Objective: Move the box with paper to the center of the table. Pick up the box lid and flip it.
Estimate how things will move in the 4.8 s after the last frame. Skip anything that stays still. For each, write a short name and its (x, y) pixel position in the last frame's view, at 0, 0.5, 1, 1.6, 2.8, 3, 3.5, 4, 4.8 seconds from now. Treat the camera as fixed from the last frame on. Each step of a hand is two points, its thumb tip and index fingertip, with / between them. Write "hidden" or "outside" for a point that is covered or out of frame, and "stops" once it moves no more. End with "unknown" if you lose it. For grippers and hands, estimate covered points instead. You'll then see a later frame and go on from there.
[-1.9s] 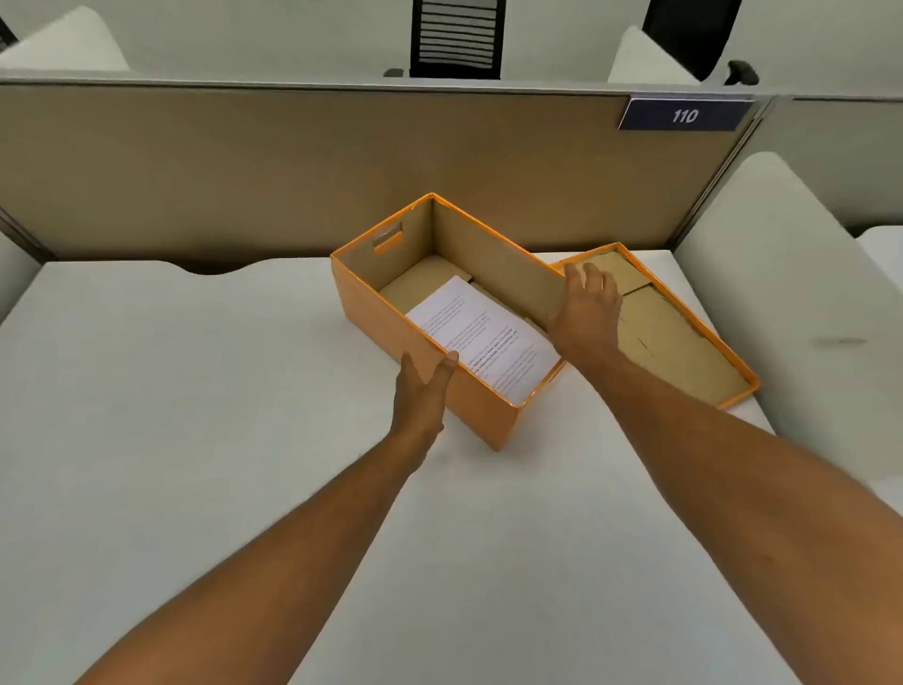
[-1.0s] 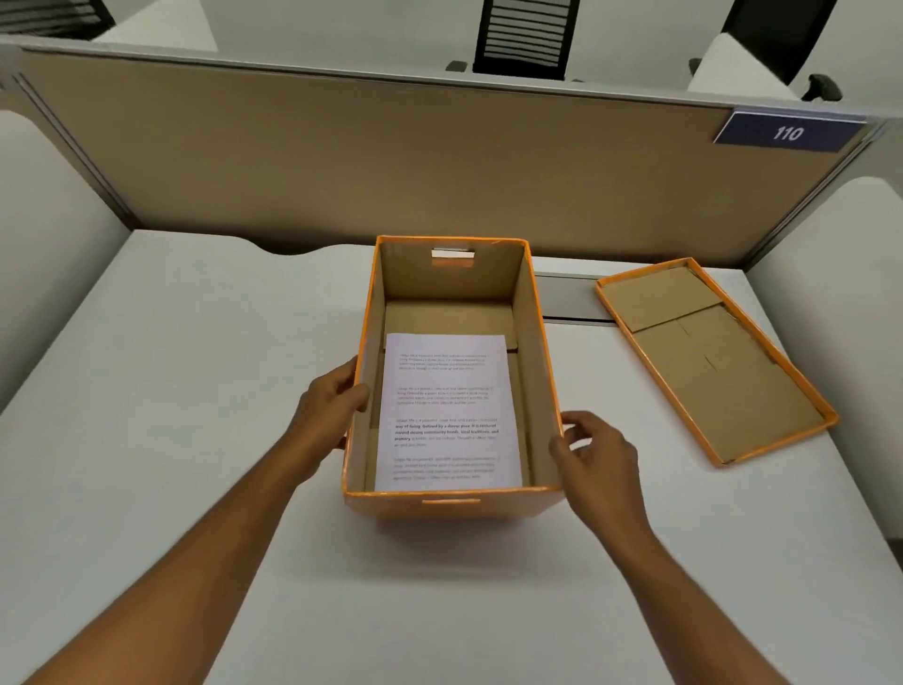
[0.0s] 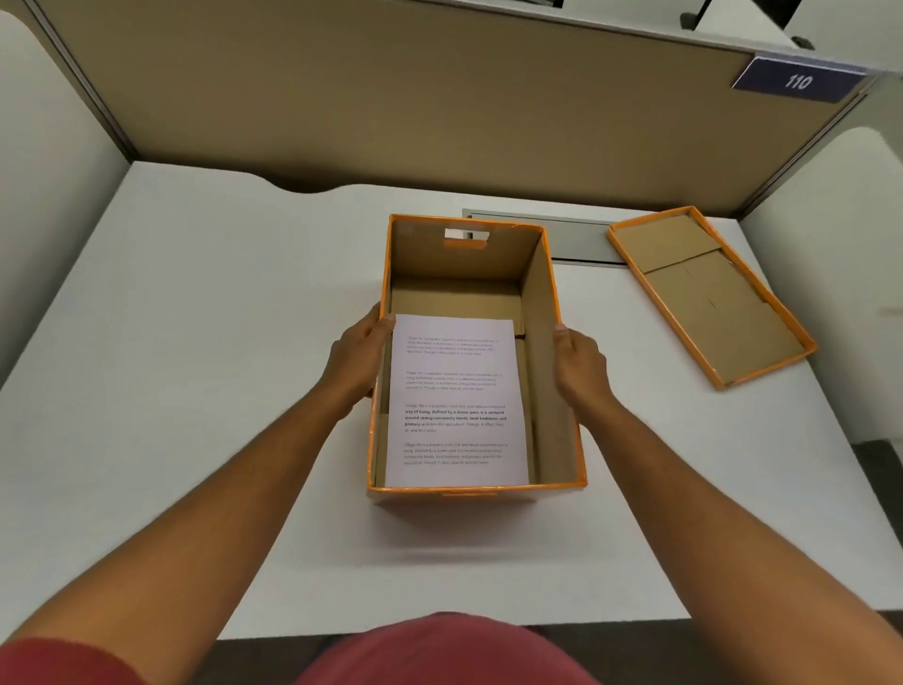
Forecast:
orange cardboard box with paper inside: (473, 360) (483, 396) (475, 412) (466, 412) stops
orange box lid: (710, 295) (710, 295) (710, 295) (710, 295) (710, 295) (658, 373) (647, 341) (630, 320) (578, 354)
left hand: (391, 312)/(386, 300) (393, 356)/(388, 338) (382, 372)/(377, 351) (433, 381)/(417, 330) (650, 440)/(673, 414) (649, 441)/(677, 411) (662, 418)/(661, 398) (759, 310)/(711, 308) (633, 341)/(616, 287)
right hand: (562, 323)/(552, 357) (571, 367)/(560, 400) (564, 383)/(552, 411) (582, 374)/(574, 374) (692, 449)/(675, 438) (753, 418)/(770, 395) (836, 356)/(833, 338) (805, 354)/(811, 325) (735, 375)/(710, 374)

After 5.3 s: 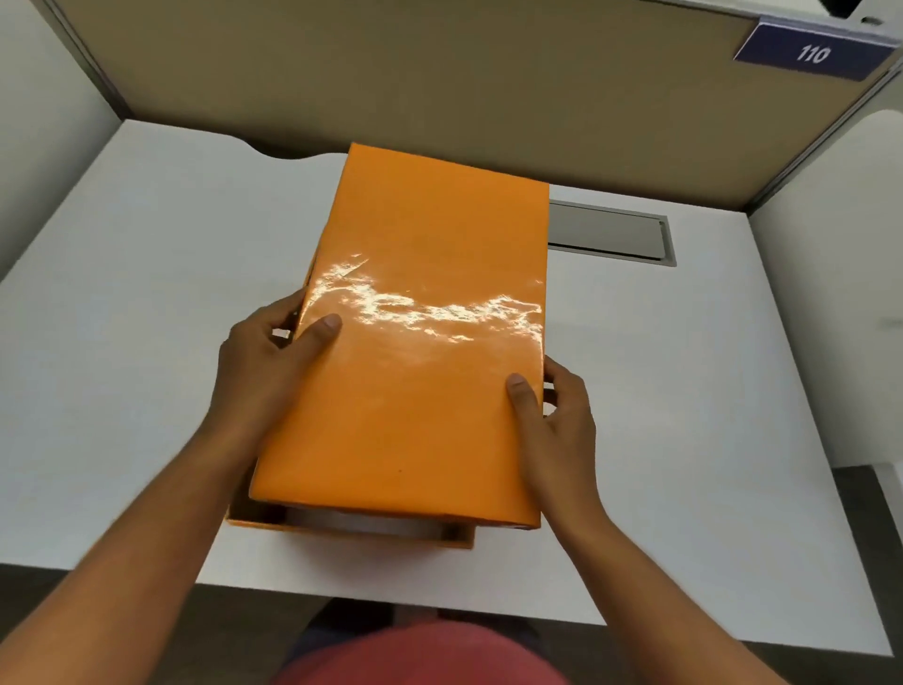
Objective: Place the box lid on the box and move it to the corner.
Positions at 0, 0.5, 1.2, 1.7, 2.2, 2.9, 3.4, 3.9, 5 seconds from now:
orange cardboard box with paper inside: (353, 527) hidden hidden hidden hidden hidden hidden hidden outside
orange box lid: (419, 339) (334, 381) (329, 373) (383, 374) (383, 374) (331, 376) (354, 375) (313, 355) outside
left hand: (328, 307)/(305, 281) (290, 350)/(281, 324) (299, 363)/(282, 342) (318, 218)/(319, 213) (324, 212)/(321, 217) (312, 360)/(297, 349) (330, 371)/(311, 360) (316, 364)/(299, 354) outside
right hand: (522, 374)/(538, 353) (466, 410)/(481, 392) (459, 413)/(486, 397) (484, 239)/(493, 237) (487, 234)/(493, 243) (438, 391)/(473, 384) (416, 397)/(452, 398) (404, 391)/(447, 394) (1, 217)/(121, 251)

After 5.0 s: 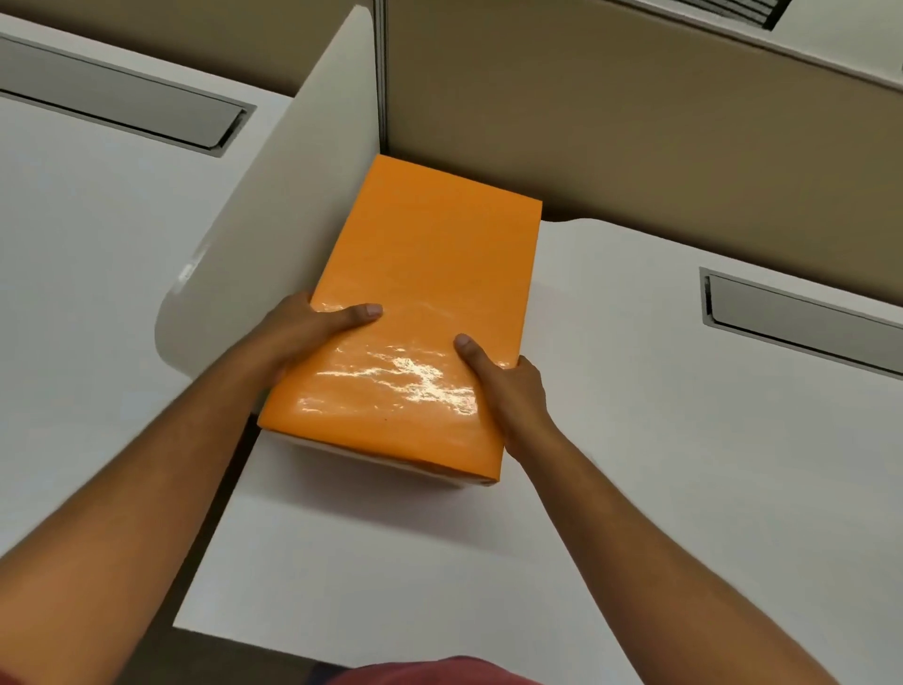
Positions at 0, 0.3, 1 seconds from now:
orange cardboard box with paper inside: (381, 459) (391, 464) (402, 349)
orange box lid: (419, 314) (425, 312) (432, 215)
left hand: (383, 304)/(354, 296) (392, 338)/(364, 282) (407, 240)/(388, 195)
right hand: (460, 332)/(485, 345) (449, 351)/(486, 304) (428, 253)/(456, 222)

